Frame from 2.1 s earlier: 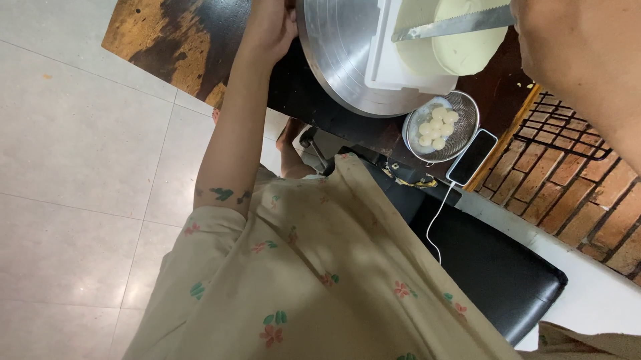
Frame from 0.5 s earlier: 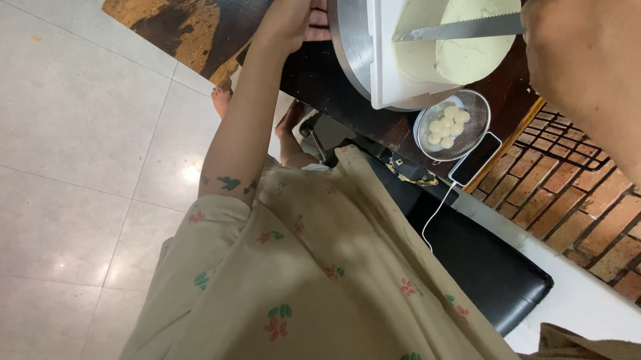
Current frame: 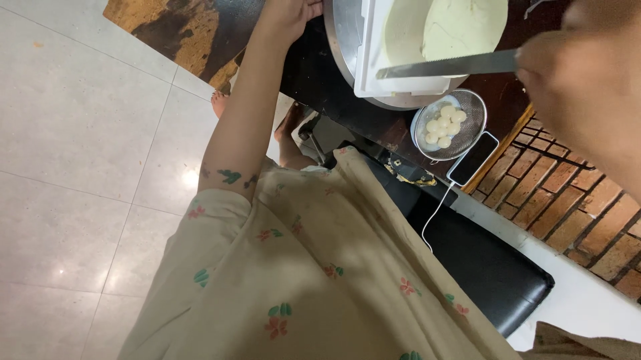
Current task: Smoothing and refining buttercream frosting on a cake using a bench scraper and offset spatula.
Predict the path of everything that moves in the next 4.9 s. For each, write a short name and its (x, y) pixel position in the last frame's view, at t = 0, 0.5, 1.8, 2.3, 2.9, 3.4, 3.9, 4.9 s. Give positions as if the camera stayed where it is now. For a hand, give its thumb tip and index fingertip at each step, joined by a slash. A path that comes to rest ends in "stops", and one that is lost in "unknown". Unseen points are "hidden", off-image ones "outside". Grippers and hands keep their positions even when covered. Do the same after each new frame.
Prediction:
long serrated knife: (451, 66) (513, 2) (490, 3) (482, 14) outside (480, 1) (483, 3) (479, 11)
round metal cake turntable: (396, 38) (400, 28) hidden (397, 26) (405, 24) (408, 24) (416, 25) (416, 25)
pale frosted round cake: (456, 29) (454, 20) hidden (444, 10) (447, 8) (448, 4) outside outside
white square cake tray: (411, 54) (410, 44) hidden (398, 40) (399, 37) (398, 35) (397, 29) (395, 18)
right hand: (521, 71)/(531, 79) (618, 20)/(614, 12) (569, 10)/(573, 24) (557, 22)/(569, 40) outside/(566, 17) (553, 10)/(565, 24) (557, 13)/(565, 22) (560, 14)/(571, 27)

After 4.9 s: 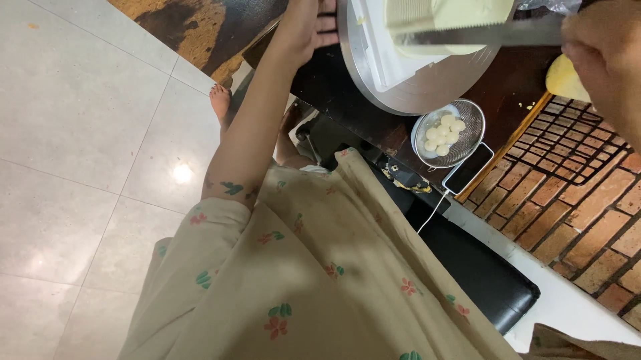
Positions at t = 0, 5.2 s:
right hand: (556, 41)/(566, 53) (551, 39)/(558, 43)

